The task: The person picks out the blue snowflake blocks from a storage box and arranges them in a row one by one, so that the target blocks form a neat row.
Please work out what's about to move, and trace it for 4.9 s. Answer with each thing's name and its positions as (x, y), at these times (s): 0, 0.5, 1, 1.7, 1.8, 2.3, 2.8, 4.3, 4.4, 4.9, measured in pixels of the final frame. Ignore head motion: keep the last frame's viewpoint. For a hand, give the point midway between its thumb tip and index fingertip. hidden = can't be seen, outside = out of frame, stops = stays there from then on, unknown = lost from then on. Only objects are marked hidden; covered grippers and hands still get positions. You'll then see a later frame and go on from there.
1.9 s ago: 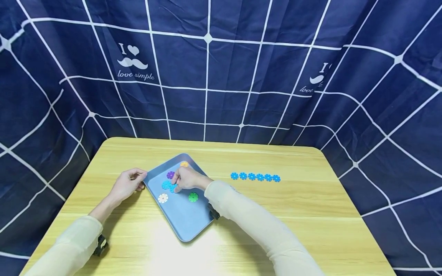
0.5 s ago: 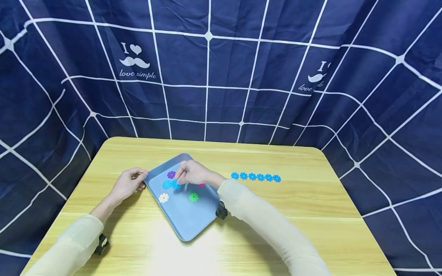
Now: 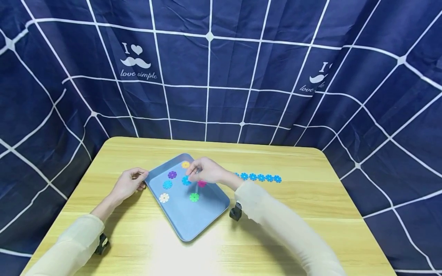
blue snowflake block: (186, 181) (203, 178) (228, 178) (259, 177) (263, 177) (279, 176) (286, 177) stops
right hand: (193, 180) (210, 178) (237, 177) (270, 178) (274, 177) (288, 176) (295, 177) (293, 172) (290, 171) (271, 167)

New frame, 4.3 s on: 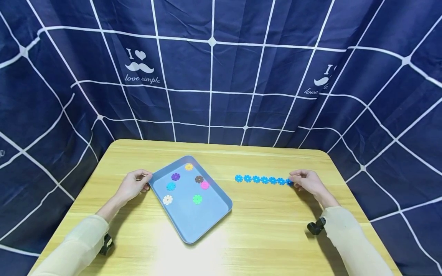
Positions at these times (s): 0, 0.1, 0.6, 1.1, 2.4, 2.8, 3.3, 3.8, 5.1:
right hand: (297, 177) (294, 176) (274, 171) (251, 168) (189, 166) (182, 171) (176, 181) (176, 185) (177, 188)

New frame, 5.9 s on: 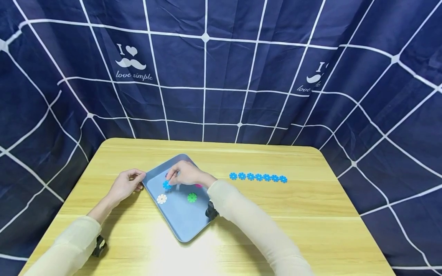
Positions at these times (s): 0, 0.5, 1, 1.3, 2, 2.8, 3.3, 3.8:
blue snowflake block: (167, 186) (177, 181) (194, 179) (210, 178) (250, 175) (285, 176) (293, 179) hidden
right hand: (174, 184) (184, 180) (203, 178) (218, 177) (260, 175) (295, 176) (303, 179) unknown

